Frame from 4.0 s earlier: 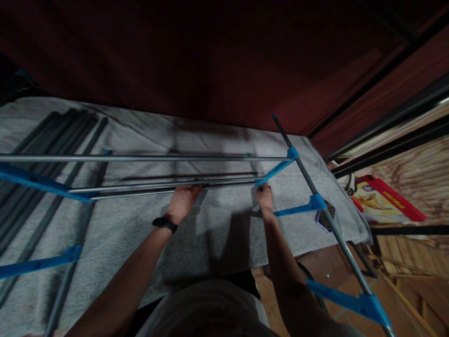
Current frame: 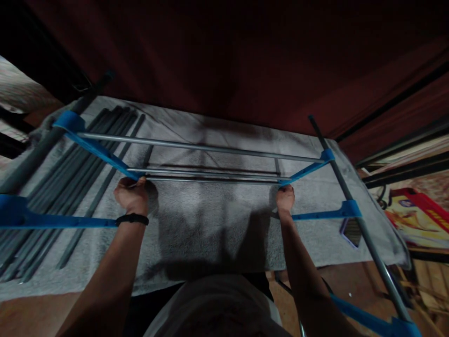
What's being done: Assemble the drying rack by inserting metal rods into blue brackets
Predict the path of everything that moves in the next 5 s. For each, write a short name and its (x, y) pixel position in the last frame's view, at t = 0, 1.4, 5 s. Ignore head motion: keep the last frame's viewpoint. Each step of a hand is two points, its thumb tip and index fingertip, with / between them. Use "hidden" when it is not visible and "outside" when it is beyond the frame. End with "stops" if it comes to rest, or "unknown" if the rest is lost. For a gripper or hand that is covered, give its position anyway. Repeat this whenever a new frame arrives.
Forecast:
left hand: (145, 181)/(138, 183) (143, 183)/(139, 179) (155, 206)/(148, 190)
right hand: (283, 192)/(280, 188) (280, 191)/(281, 184) (257, 206)/(262, 193)

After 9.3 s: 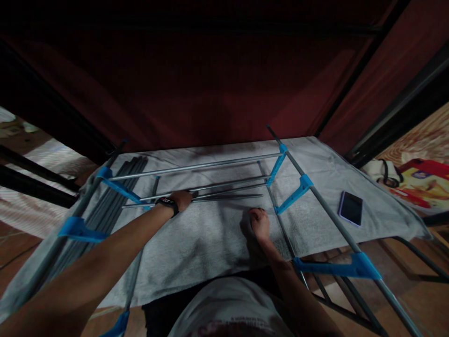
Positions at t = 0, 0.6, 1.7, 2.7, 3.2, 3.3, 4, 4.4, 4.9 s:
gray metal rod: (196, 199) (214, 208) (213, 210) (211, 213) (213, 213) (216, 210) (214, 210) (207, 213) (198, 206)
left hand: (190, 202)/(192, 203) (197, 213)/(203, 210) (213, 215)/(217, 207) (212, 216)/(220, 210) (219, 215)/(225, 211) (218, 216)/(225, 211) (216, 219)/(224, 211) (215, 218)/(219, 212) (200, 212)/(209, 204)

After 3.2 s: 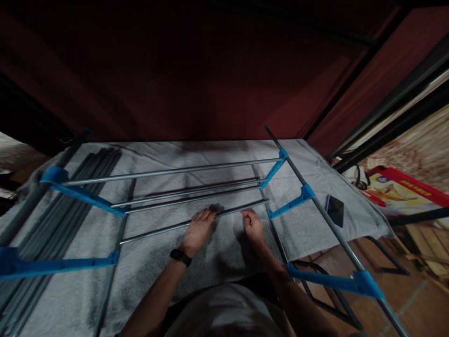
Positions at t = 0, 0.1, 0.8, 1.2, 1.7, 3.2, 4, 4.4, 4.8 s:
gray metal rod: (203, 219) (208, 216) (206, 217) (198, 220) (188, 213) (200, 214) (196, 217) stops
left hand: (210, 221)/(217, 216) (209, 223)/(217, 216) (208, 226)/(217, 218) (207, 227)/(212, 219) (190, 220)/(200, 210) (212, 215)/(209, 215) (209, 220)/(212, 215) (209, 219)/(211, 217) (210, 219)/(213, 213)

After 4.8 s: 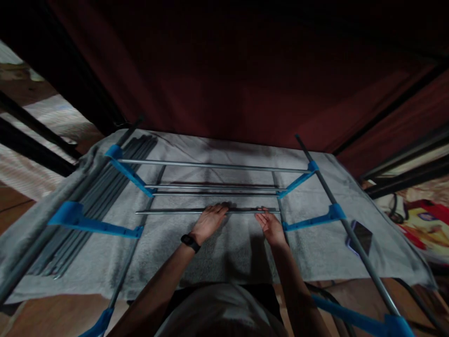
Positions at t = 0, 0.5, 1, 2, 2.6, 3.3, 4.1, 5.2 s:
gray metal rod: (212, 211) (218, 207) (214, 207) (217, 199) (218, 197) (218, 196) (216, 190) (216, 189)
left hand: (225, 216)/(228, 211) (218, 212)/(220, 208) (218, 209)/(218, 206) (222, 204)/(221, 198) (223, 201)/(223, 196) (224, 200)/(224, 195) (223, 193)/(223, 190) (224, 191)/(225, 187)
right hand: (266, 212)/(266, 211) (272, 205)/(274, 209) unknown

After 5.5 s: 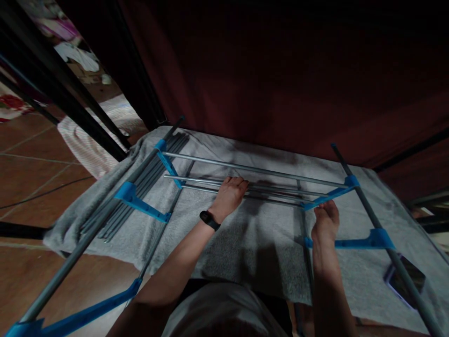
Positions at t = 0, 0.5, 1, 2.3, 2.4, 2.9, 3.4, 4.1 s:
right hand: (317, 208)/(326, 202) (316, 209)/(328, 200) (314, 208)/(327, 199) (317, 207)/(329, 197) (317, 207)/(329, 197) (309, 211)/(311, 197) (277, 196)/(271, 185) (274, 199)/(270, 190)

